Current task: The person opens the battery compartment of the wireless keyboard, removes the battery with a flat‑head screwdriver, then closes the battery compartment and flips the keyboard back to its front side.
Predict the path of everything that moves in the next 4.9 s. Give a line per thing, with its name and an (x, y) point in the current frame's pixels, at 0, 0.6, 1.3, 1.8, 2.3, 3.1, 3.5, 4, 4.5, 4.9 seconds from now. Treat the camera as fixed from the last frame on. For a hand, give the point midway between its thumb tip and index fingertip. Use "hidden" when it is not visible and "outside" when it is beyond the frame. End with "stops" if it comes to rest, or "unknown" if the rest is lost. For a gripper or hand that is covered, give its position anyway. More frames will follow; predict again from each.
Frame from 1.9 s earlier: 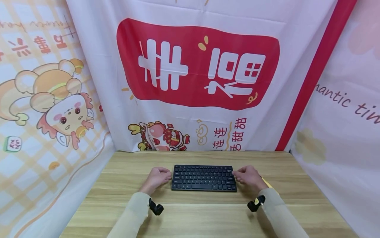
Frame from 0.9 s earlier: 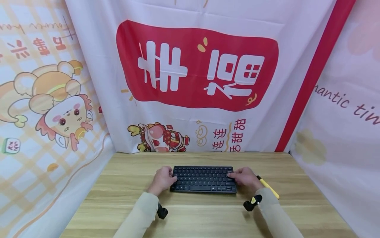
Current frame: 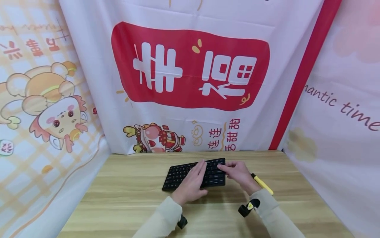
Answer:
black wireless keyboard: (192, 175) (190, 171) (186, 154) (178, 159) (181, 168) (194, 173) (196, 178) (197, 181) stops
left hand: (204, 176) (197, 170) (184, 148) (171, 152) (169, 163) (161, 171) (165, 178) (168, 180) (166, 184) (166, 184)
right hand: (218, 166) (214, 160) (213, 169) (206, 178) (205, 179) (219, 172) (224, 176) (223, 180) stops

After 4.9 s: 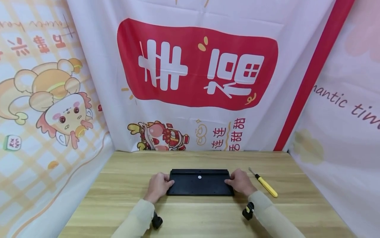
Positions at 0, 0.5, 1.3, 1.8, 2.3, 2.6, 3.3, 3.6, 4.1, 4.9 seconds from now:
small black battery cover: hidden hidden hidden hidden (217, 171) (217, 171) (218, 171) (219, 171) (223, 163) (226, 166)
left hand: (169, 183) (169, 174) (171, 171) stops
right hand: (225, 183) (221, 172) (216, 172) (216, 172) (217, 172) (217, 171) (217, 171) (219, 170) (223, 163) (226, 164)

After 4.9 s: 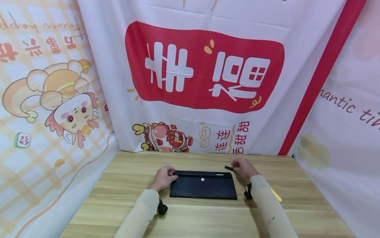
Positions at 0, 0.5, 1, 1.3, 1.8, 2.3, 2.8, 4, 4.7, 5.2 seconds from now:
yellow-handled screwdriver: (276, 196) (276, 196) (276, 196) (268, 189) (267, 186) (269, 183) (261, 175) (240, 171) (231, 169) (237, 165)
right hand: (229, 167) (244, 165) (263, 184) (264, 191) (263, 189) (266, 185) (256, 176) (234, 172) (227, 171) (231, 167)

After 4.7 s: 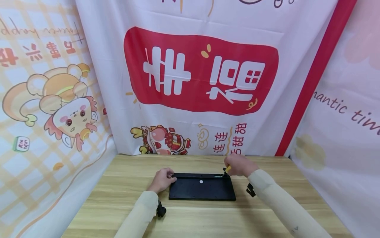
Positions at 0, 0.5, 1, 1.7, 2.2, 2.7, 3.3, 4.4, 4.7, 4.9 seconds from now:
yellow-handled screwdriver: (229, 169) (235, 165) (236, 170) (241, 172) (243, 173) (252, 170) (268, 178) (266, 185) (266, 186) (269, 189)
right hand: (225, 173) (229, 169) (235, 170) (235, 171) (237, 173) (250, 171) (266, 179) (264, 189) (264, 188) (260, 182)

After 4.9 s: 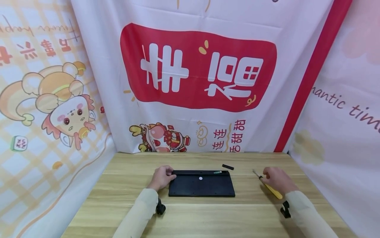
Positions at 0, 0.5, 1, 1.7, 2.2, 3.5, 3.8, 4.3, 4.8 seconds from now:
green battery: (218, 173) (218, 173) (217, 172) (217, 172) (217, 172) (223, 162) stops
right hand: (259, 178) (231, 170) (218, 171) (218, 173) (219, 172) (222, 163) (223, 163) (226, 163) (226, 166)

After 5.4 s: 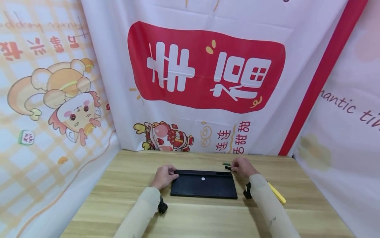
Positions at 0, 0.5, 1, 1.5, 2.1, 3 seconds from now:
small black battery cover: (229, 169) (228, 167) (222, 171) (220, 173) stops
right hand: (229, 169) (228, 166) (222, 170) (220, 172) (220, 173) (220, 175)

